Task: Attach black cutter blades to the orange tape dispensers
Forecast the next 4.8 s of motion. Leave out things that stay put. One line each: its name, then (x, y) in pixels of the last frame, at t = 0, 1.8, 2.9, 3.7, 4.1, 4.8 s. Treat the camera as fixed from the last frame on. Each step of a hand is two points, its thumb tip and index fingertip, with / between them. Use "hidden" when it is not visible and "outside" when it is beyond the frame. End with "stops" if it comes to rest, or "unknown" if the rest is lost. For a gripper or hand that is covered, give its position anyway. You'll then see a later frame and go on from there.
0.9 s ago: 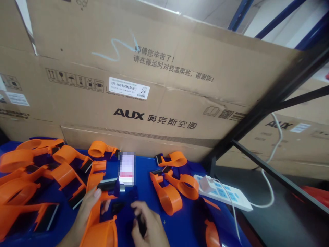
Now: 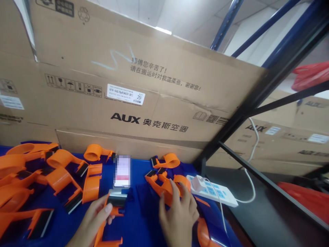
orange tape dispenser: (105, 230) (111, 246) (114, 227) (112, 224) (117, 225) (117, 228)
orange tape dispenser: (163, 189) (49, 230) stops
black cutter blade piece: (117, 200) (117, 226) (120, 191) (118, 190) (115, 193) (117, 198)
black cutter blade piece: (151, 174) (83, 200) stops
left hand: (114, 200)/(116, 210) (112, 221)/(117, 236) (118, 192)/(119, 200) (121, 188)/(122, 191) (123, 191)/(124, 186) (125, 195)/(126, 188)
right hand: (167, 193)/(170, 182) (137, 217)/(138, 198) (127, 204)/(127, 185) (128, 203)/(124, 186) (130, 204)/(124, 187) (130, 211)/(125, 189)

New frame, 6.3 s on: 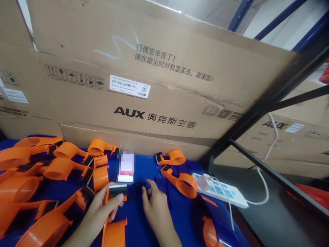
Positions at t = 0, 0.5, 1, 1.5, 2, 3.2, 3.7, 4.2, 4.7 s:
orange tape dispenser: (113, 225) (114, 225) (106, 224) (118, 230) (103, 225) (108, 244) outside outside outside
black cutter blade piece: (118, 191) (130, 193) (127, 202) (124, 204) (120, 207) stops
thin metal blade strip: (118, 186) (119, 186) (110, 182) (127, 197) (152, 178) hidden hidden hidden (142, 205)
left hand: (123, 190)/(121, 191) (121, 188)/(122, 192) (112, 184)/(117, 198) (129, 198)/(130, 201) (107, 184)/(113, 193) (115, 202)/(116, 215) outside unknown
right hand: (146, 186)/(144, 179) (137, 198)/(132, 189) (132, 205)/(129, 201) (129, 200)/(128, 197) (157, 181)/(156, 184) (124, 192)/(122, 190) (121, 192)/(119, 192) (123, 189)/(122, 193) (151, 210)/(149, 216)

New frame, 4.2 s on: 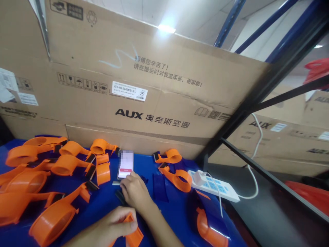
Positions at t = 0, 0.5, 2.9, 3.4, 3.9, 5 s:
orange tape dispenser: (119, 227) (109, 224) hidden hidden outside hidden
orange tape dispenser: (58, 216) (58, 216) (57, 218) (74, 216) (94, 217) (120, 209)
black cutter blade piece: (93, 187) (93, 187) (90, 187) (97, 186) (109, 175) (123, 183)
right hand: (124, 183)/(122, 187) (149, 200)/(147, 204) (44, 246)/(39, 217) outside/(56, 218) outside/(66, 245) (132, 190)/(130, 172)

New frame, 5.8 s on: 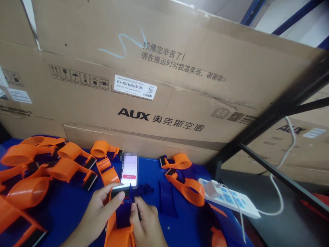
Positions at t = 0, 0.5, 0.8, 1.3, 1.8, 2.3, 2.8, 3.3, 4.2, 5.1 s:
orange tape dispenser: (118, 226) (118, 227) (126, 226) (123, 227) (120, 228) (116, 229) (122, 233) (118, 232) (121, 234) hidden
black cutter blade piece: (121, 191) (119, 191) (113, 186) (116, 189) (119, 192) (122, 195) (124, 200) hidden hidden hidden
translucent blue plastic plate: (125, 209) (125, 206) (126, 196) (168, 195) (165, 191) (168, 194) (172, 198) stops
left hand: (125, 190)/(128, 185) (122, 189)/(126, 184) (116, 185)/(119, 178) unknown
right hand: (133, 202)/(128, 212) (132, 199)/(129, 211) (135, 195)/(129, 192) (176, 189)/(177, 179) (163, 193)/(169, 189) (152, 195)/(153, 192) (134, 211)/(131, 189) (134, 208)/(129, 190) (135, 210)/(128, 194) (154, 199)/(141, 199)

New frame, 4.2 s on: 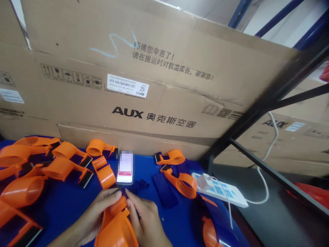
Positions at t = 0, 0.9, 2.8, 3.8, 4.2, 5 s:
orange tape dispenser: (116, 225) hidden (113, 228) hidden hidden (96, 224)
black cutter blade piece: hidden hidden (120, 194) (129, 191) stops
thin metal blade strip: hidden hidden (120, 188) (121, 189) (122, 189) (126, 211)
right hand: (129, 202)/(123, 188) (147, 191)/(135, 193) (126, 204)/(124, 186) (137, 195)/(131, 189) (131, 195)/(129, 187) (132, 207)/(130, 210)

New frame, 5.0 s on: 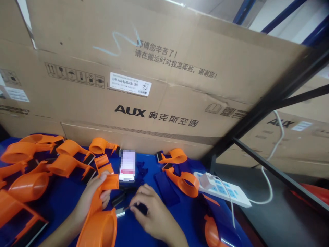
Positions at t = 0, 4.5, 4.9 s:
orange tape dispenser: (99, 220) outside outside
orange tape dispenser: (67, 166) (66, 153) (60, 150)
left hand: (106, 170)/(109, 175) (56, 143)/(73, 141) (41, 139)/(63, 136)
right hand: (134, 204)/(132, 207) outside/(71, 234) (107, 199)/(109, 175)

